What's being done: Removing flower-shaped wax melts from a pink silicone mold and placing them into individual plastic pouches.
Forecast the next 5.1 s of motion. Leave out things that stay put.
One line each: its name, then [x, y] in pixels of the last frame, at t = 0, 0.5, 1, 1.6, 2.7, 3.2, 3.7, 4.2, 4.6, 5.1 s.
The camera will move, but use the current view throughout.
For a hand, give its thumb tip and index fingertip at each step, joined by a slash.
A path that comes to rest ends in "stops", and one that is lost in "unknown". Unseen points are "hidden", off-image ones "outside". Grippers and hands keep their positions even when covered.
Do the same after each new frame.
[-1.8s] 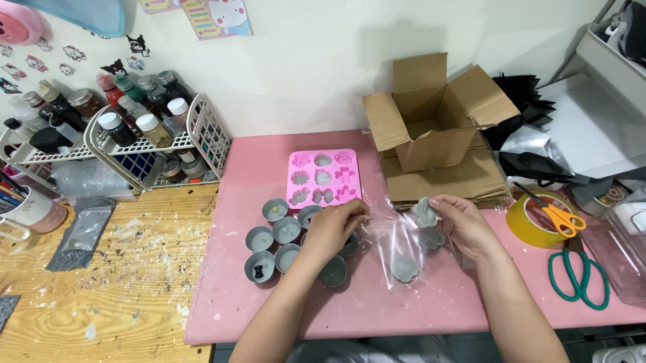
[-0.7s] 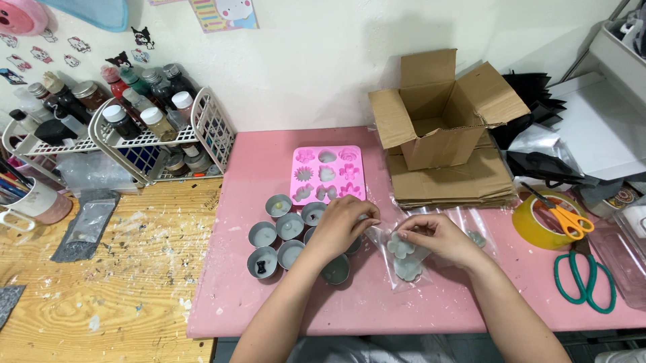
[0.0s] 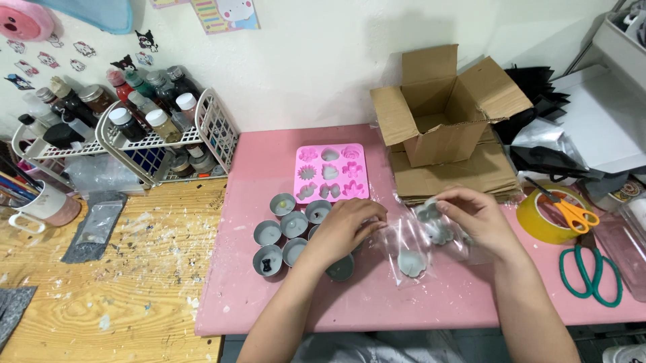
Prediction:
gray flower-shaped wax melt: [428, 212] [393, 205] [385, 218] hidden [391, 235] [385, 215] [388, 214] [385, 215] [395, 207] [398, 187]
clear plastic pouch: [404, 236] [404, 244] [404, 246] [406, 251] [404, 251] [398, 233] [391, 219] [383, 217] [393, 204] [396, 191]
left hand: [382, 227]/[382, 218] [387, 240]/[387, 229] [381, 249]/[386, 240] [384, 250]/[390, 240] [382, 231]/[382, 221] [388, 221]/[386, 204] [378, 207]/[379, 195] [385, 214]/[403, 212] [376, 209]/[382, 202] [379, 211]/[352, 178]
right hand: [441, 208]/[436, 202] [402, 194]/[397, 188] [393, 216]/[396, 203] [393, 235]/[388, 224] [401, 235]/[395, 225] [404, 211]/[406, 206] [405, 197]/[401, 177] [395, 203]/[396, 202] [408, 195]/[402, 191] [406, 200]/[409, 187]

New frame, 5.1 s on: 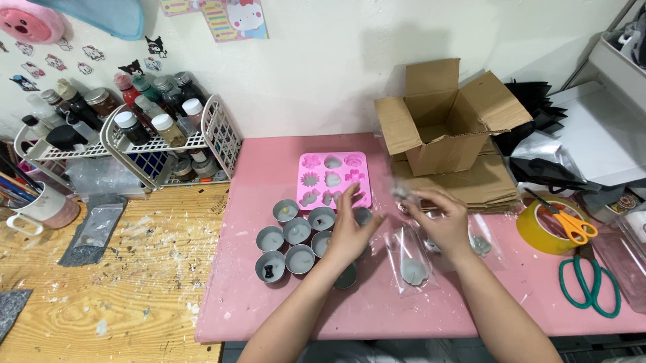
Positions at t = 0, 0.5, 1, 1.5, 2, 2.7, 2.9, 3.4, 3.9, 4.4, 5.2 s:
gray flower-shaped wax melt: [402, 193] [394, 213] [487, 254] [480, 261] [474, 262] stops
clear plastic pouch: [400, 196] [396, 213] [484, 251] [482, 254] [474, 252] stops
left hand: [383, 216]/[356, 183] [380, 211]/[389, 197] [421, 298]/[429, 269] [431, 291]/[437, 262] [449, 301]/[439, 262] [342, 209]/[329, 191] [346, 208]/[333, 190] [357, 196]/[342, 170] stops
right hand: [409, 205]/[412, 193] [420, 209]/[425, 189] [501, 269]/[511, 258] [489, 269]/[505, 264] [488, 268]/[506, 260] [335, 153]/[339, 134] [334, 156]/[339, 145] [331, 151]/[330, 145] [329, 149]/[329, 150] [325, 146]/[323, 146] [343, 152]/[338, 145]

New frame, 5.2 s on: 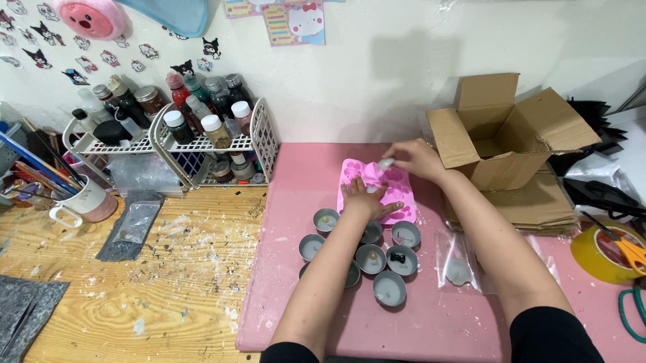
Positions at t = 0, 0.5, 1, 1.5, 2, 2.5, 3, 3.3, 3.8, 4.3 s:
gray heart-shaped wax melt: [386, 163] [380, 152] [386, 145] [389, 154] [411, 222] [445, 242] [430, 253] [425, 251] [428, 257] [426, 258]
left hand: [402, 207]/[386, 184] [399, 200]/[381, 179] [396, 194]/[370, 177] [380, 186]/[372, 169] [407, 222]/[410, 204] [433, 259]/[436, 233] [420, 247]/[427, 249] [419, 245]/[423, 236] [424, 249]/[430, 241] [426, 250]/[426, 247]
right hand: [391, 164]/[386, 156] [383, 151]/[387, 146] [389, 145]/[391, 145] [392, 154]/[393, 155] [423, 220]/[413, 210] [452, 234]/[446, 237] [445, 246]/[442, 243] [449, 243]/[441, 242] [595, 179]/[617, 161] [595, 170]/[597, 166]

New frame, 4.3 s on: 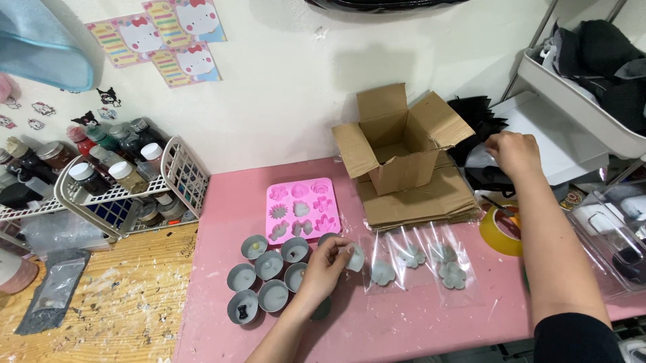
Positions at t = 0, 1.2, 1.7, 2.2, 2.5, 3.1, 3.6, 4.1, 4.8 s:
gray heart-shaped wax melt: [353, 257] [357, 260] [359, 253] [361, 253] [386, 207] [400, 202] stops
clear plastic pouch: [482, 155] [378, 216] [373, 252] [368, 255] [373, 254] [381, 253] [375, 243] stops
left hand: [350, 250]/[353, 247] [355, 254]/[358, 244] [351, 253]/[351, 247] [353, 252]/[350, 247] [357, 249]/[351, 235] [358, 249]/[357, 228] [355, 233]/[355, 229] [353, 224]/[351, 213] [359, 232]/[353, 220]
right hand: [489, 150]/[490, 145] [394, 209]/[400, 196] [378, 244]/[371, 233] [371, 251]/[367, 246] [398, 207]/[396, 201] [411, 197]/[414, 191] [390, 215]/[387, 207] [380, 237]/[375, 237] [380, 240]/[392, 209]

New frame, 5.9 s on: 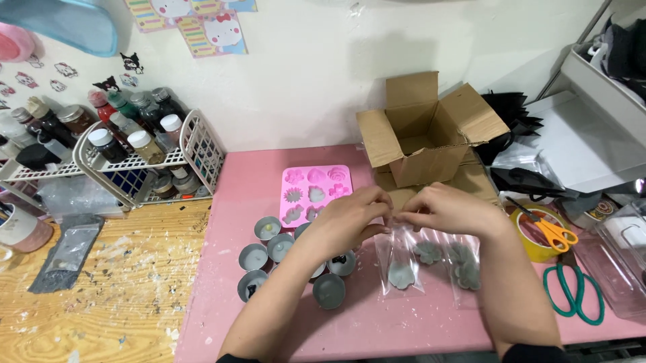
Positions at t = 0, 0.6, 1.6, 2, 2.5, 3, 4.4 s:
gray heart-shaped wax melt: [426, 196] [426, 196] [426, 196] [422, 198] [407, 190] [389, 210] [389, 228]
right hand: [402, 220]/[404, 221] [400, 235]/[387, 233] [424, 189]/[422, 182] [422, 215]/[422, 182] [410, 210]/[404, 181] [400, 226]/[375, 198] [405, 234]/[383, 218]

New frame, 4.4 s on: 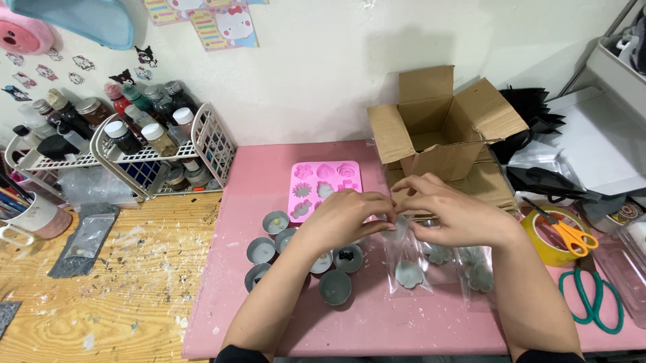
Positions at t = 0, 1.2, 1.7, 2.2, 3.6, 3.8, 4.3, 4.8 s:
gray heart-shaped wax melt: [401, 226] [386, 189] [395, 187] [493, 278] [450, 288] stops
clear plastic pouch: [406, 245] [387, 181] [394, 180] [490, 269] [450, 282] stops
clear plastic pouch: hidden hidden hidden hidden hidden hidden [554, 154] [611, 151]
left hand: [388, 232]/[389, 221] [379, 183]/[378, 170] [372, 178]/[373, 176] [445, 324]/[443, 281] [450, 334]/[439, 287] [432, 319]/[431, 292] [426, 313]/[429, 296] [429, 286]/[434, 266]
right hand: [417, 233]/[394, 216] [407, 188]/[399, 176] [416, 180]/[411, 175] [514, 271]/[510, 268] [554, 200]/[571, 188] [560, 159]/[586, 129] [569, 152]/[570, 139] [632, 124]/[626, 116]

